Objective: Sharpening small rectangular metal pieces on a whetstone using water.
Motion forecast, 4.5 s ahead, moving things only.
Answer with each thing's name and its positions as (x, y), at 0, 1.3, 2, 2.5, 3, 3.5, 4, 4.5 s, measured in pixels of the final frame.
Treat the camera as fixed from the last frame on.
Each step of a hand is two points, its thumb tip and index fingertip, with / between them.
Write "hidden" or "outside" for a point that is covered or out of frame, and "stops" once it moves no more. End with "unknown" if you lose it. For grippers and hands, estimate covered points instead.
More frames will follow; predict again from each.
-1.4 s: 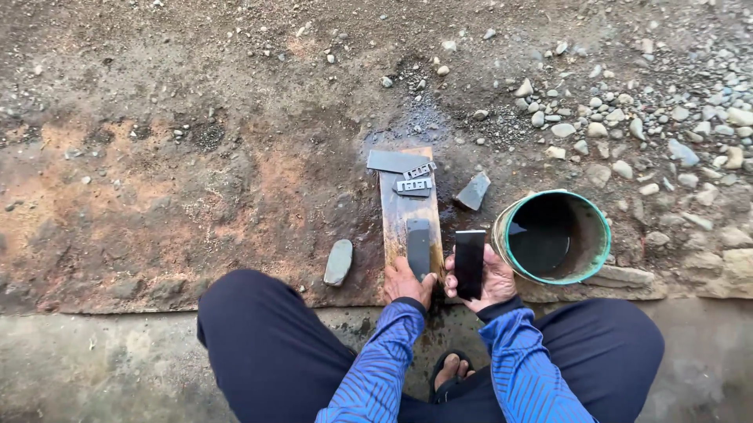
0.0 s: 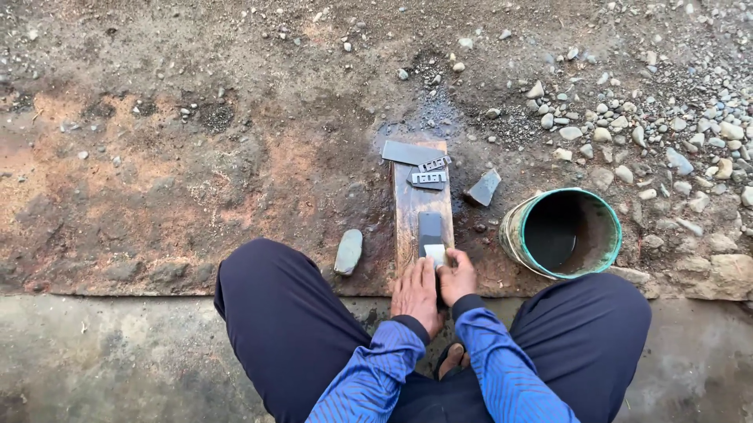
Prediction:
rectangular metal blade with bright bevel: (435, 257) (434, 264) (434, 247) (432, 250) (433, 223) (433, 239) (430, 249) (428, 214)
left hand: (440, 310)/(425, 257) (440, 287)/(440, 257) (444, 283)/(437, 246) (447, 285)/(433, 242) (440, 263)/(437, 232) (442, 262)/(437, 247) (443, 278)/(433, 238) (440, 257)/(434, 232)
right hand: (440, 266)/(446, 252) (443, 267)/(441, 261) (442, 258)/(440, 252) (441, 263)/(439, 258) (440, 239)/(439, 236) (442, 251)/(438, 245) (440, 262)/(440, 258) (437, 228)/(435, 224)

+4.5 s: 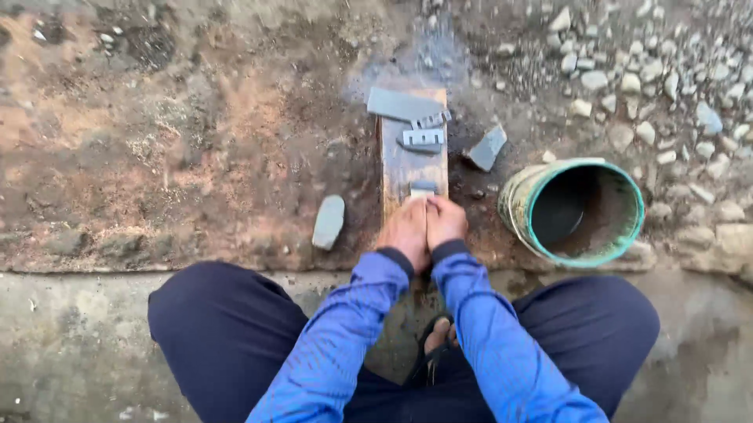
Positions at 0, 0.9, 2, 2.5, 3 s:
rectangular metal blade with bright bevel: (421, 195) (422, 247) (420, 236) (418, 192) (417, 241)
left hand: (432, 251)/(427, 221) (433, 285)/(429, 245) (431, 281)/(422, 237) (428, 245)/(425, 208) (429, 286)/(422, 238)
right hand: (430, 207)/(428, 201) (430, 254)/(429, 246) (428, 246)/(428, 237) (426, 207)/(425, 200) (431, 243)/(428, 236)

